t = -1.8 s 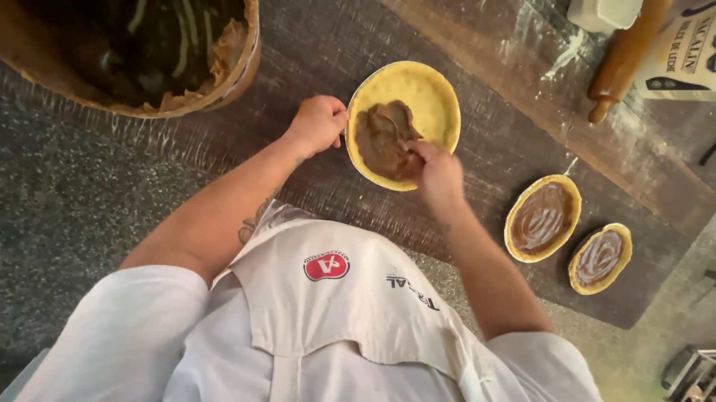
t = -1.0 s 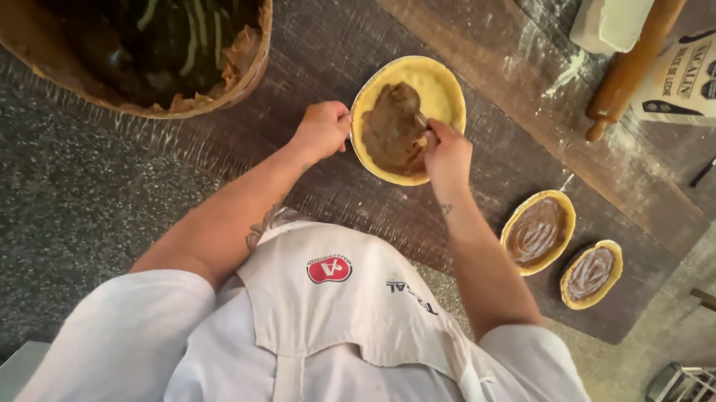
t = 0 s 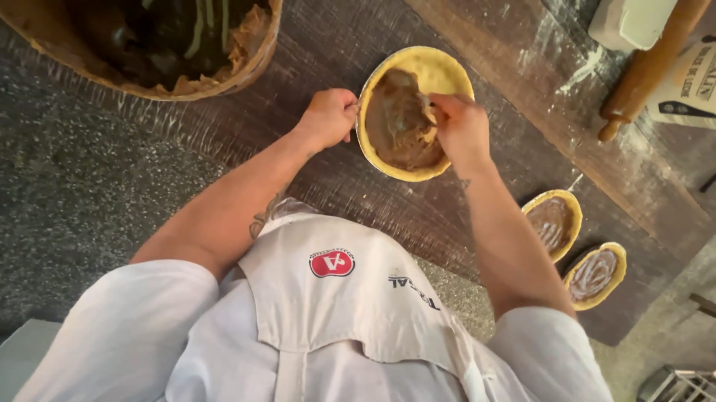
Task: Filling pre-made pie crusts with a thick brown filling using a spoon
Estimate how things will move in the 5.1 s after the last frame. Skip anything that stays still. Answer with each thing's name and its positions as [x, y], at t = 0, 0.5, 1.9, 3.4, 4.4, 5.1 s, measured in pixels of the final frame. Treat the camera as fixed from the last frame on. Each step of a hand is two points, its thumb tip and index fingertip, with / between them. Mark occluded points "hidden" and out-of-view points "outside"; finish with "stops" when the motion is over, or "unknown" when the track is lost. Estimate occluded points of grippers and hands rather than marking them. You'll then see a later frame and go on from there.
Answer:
metal spoon with black handle: [425, 104] [419, 170] [438, 170] [418, 115] [423, 144] [442, 149]
pie crust in round foil tin: [415, 114] [415, 115] [415, 134] [417, 103] stops
left hand: [357, 110]/[361, 114] [355, 111]/[359, 115] [360, 105]/[363, 110] [353, 95]/[357, 100] [353, 91]/[358, 95] [354, 89]/[359, 103]
right hand: [431, 110]/[430, 98] [429, 182]/[418, 170] [440, 186]/[437, 173] [423, 133]/[423, 120] [433, 149]/[421, 143] [458, 154]/[445, 146]

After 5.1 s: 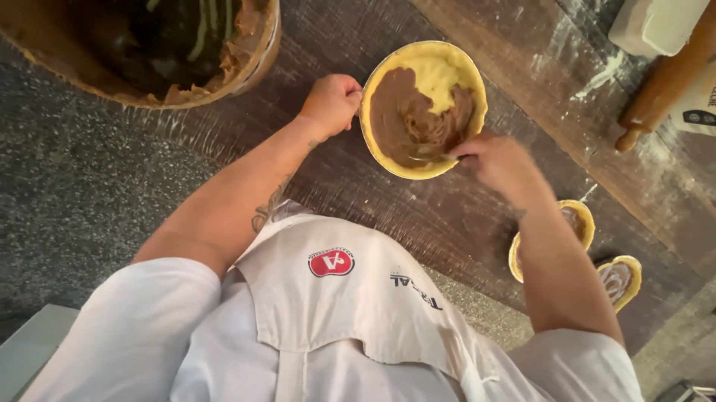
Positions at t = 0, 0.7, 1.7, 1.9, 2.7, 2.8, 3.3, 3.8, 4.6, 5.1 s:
metal spoon with black handle: [445, 156] [471, 194] [420, 173] [459, 183] [442, 144] [411, 171] [462, 197] [411, 186] [414, 149] [409, 139]
pie crust in round foil tin: [423, 109] [436, 150] [435, 150] [433, 155] [434, 151] [433, 151] [433, 154] [421, 149] [406, 152] [412, 148]
left hand: [356, 93]/[361, 108] [376, 125]/[379, 133] [381, 129]/[379, 142] [380, 131]/[380, 142] [380, 127]/[382, 137] [380, 129]/[382, 137] [379, 132]/[382, 140] [376, 105]/[375, 117] [379, 92]/[382, 107] [377, 90]/[382, 105]
right hand: [461, 162]/[448, 154] [473, 203]/[476, 187] [421, 196]/[424, 178] [457, 205]/[455, 185] [435, 168]/[438, 149] [417, 192]/[416, 173] [449, 222]/[456, 205] [416, 204]/[415, 190] [439, 163]/[418, 158] [412, 163]/[410, 144]

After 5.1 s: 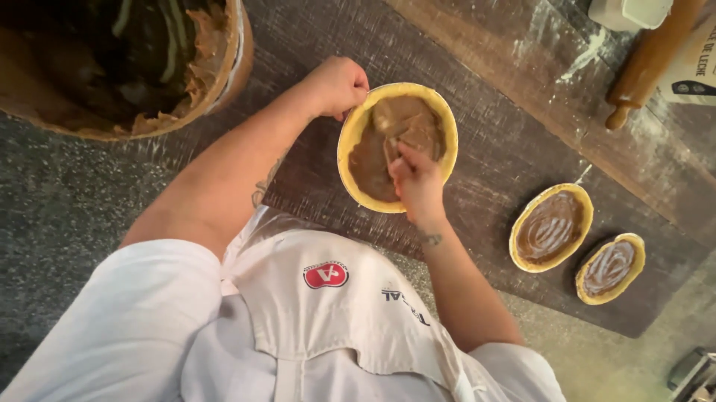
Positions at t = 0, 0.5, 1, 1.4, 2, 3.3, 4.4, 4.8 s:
metal spoon with black handle: [394, 138] [404, 143] [417, 129] [431, 161] [388, 176] [424, 207] [209, 69] [417, 167]
left hand: [356, 93]/[363, 106] [357, 93]/[361, 108] [357, 91]/[361, 105] [355, 92]/[361, 106] [353, 92]/[358, 106] [358, 93]/[359, 102] [285, 130]/[281, 135] [282, 132]/[284, 126]
right hand: [399, 163]/[395, 143] [414, 160]/[401, 161] [420, 151]/[423, 133] [433, 181]/[423, 176] [408, 186]/[395, 180] [429, 229]/[424, 214] [227, 68]/[228, 56] [431, 190]/[432, 174]

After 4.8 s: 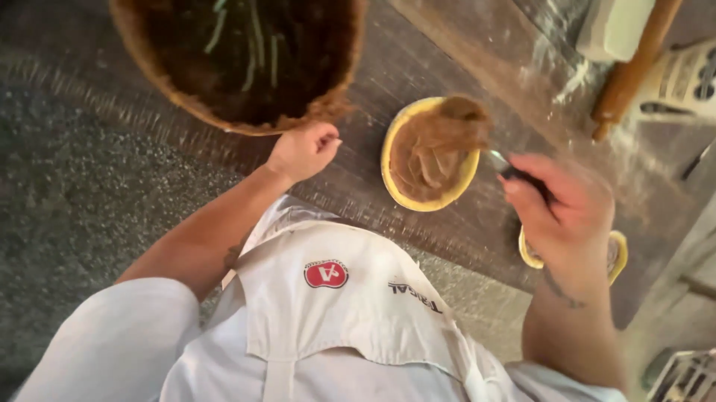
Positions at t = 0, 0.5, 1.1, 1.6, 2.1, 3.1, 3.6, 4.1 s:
metal spoon with black handle: [496, 160] [442, 163] [454, 194] [458, 190] [461, 212] [464, 176] [462, 166] [439, 170]
pie crust in round foil tin: [431, 154] [431, 154] [431, 154] [431, 154] [431, 155] [450, 170] stops
left hand: [335, 143]/[335, 138] [334, 143]/[333, 138] [337, 139]/[333, 137] [337, 135]/[330, 134] [381, 125]/[379, 131] [412, 138]/[411, 146] [414, 138]/[409, 145] [411, 132]/[409, 140]
right hand: [509, 177]/[509, 165] [443, 174]/[444, 169] [452, 204]/[447, 205] [454, 204]/[459, 200] [456, 223]/[449, 220] [467, 188]/[467, 178] [462, 183]/[464, 169] [444, 181]/[440, 172]

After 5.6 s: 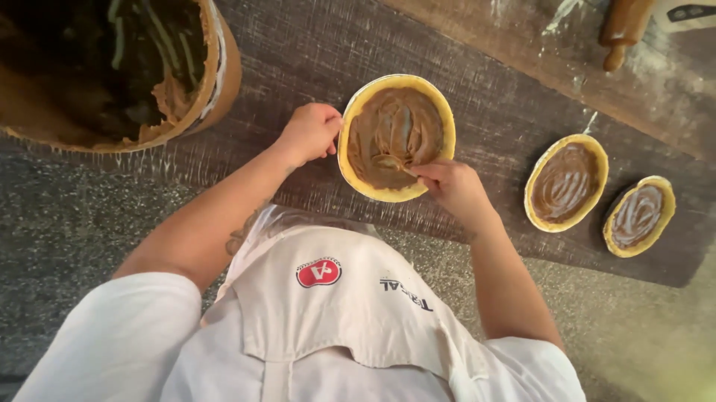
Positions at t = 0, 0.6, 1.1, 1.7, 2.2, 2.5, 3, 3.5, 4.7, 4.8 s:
metal spoon with black handle: [407, 170] [430, 111] [409, 93] [388, 120] [403, 86] [422, 69] [398, 136] [462, 162] [433, 204] [465, 216]
pie crust in round foil tin: [396, 137] [405, 99] [404, 90] [399, 87] [398, 87] [398, 87] [400, 90] [412, 129] [443, 164] [445, 165]
left hand: [342, 121]/[344, 127] [347, 117]/[348, 126] [345, 114]/[347, 124] [343, 112]/[346, 120] [341, 113]/[345, 119] [341, 112]/[344, 118] [339, 109]/[344, 113] [340, 119]/[346, 130] [389, 146]/[389, 153] [391, 146]/[390, 153]
right hand: [420, 179]/[413, 171] [436, 122]/[435, 115] [419, 114]/[416, 101] [395, 129]/[389, 122] [405, 85]/[401, 81] [430, 76]/[428, 63] [400, 146]/[395, 137] [463, 178]/[462, 165] [429, 221]/[432, 206] [466, 227]/[462, 216]

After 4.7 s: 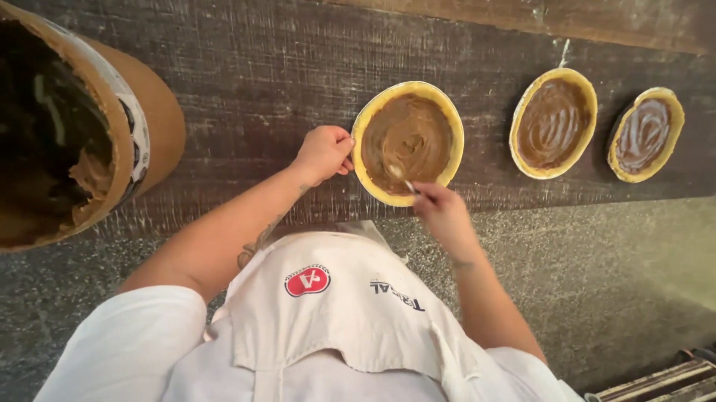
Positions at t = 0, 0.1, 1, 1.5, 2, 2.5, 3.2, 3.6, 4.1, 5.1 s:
metal spoon with black handle: [409, 185] [443, 190] [443, 166] [411, 207] [445, 196] [469, 164] [450, 168] [245, 152] [62, 114] [91, 129]
left hand: [351, 139]/[354, 145] [352, 139]/[355, 145] [351, 136]/[356, 142] [349, 135]/[353, 141] [350, 136]/[355, 142] [349, 133]/[353, 139] [337, 132]/[343, 139] [260, 211]/[266, 209] [176, 238]/[181, 232] [144, 230]/[149, 224]
right hand: [410, 204]/[409, 188] [447, 201]/[441, 191] [442, 178]/[438, 167] [419, 217]/[414, 207] [452, 207]/[445, 194] [475, 178]/[469, 165] [452, 194]/[450, 174] [280, 178]/[257, 157] [126, 139]/[54, 98] [146, 160]/[118, 134]

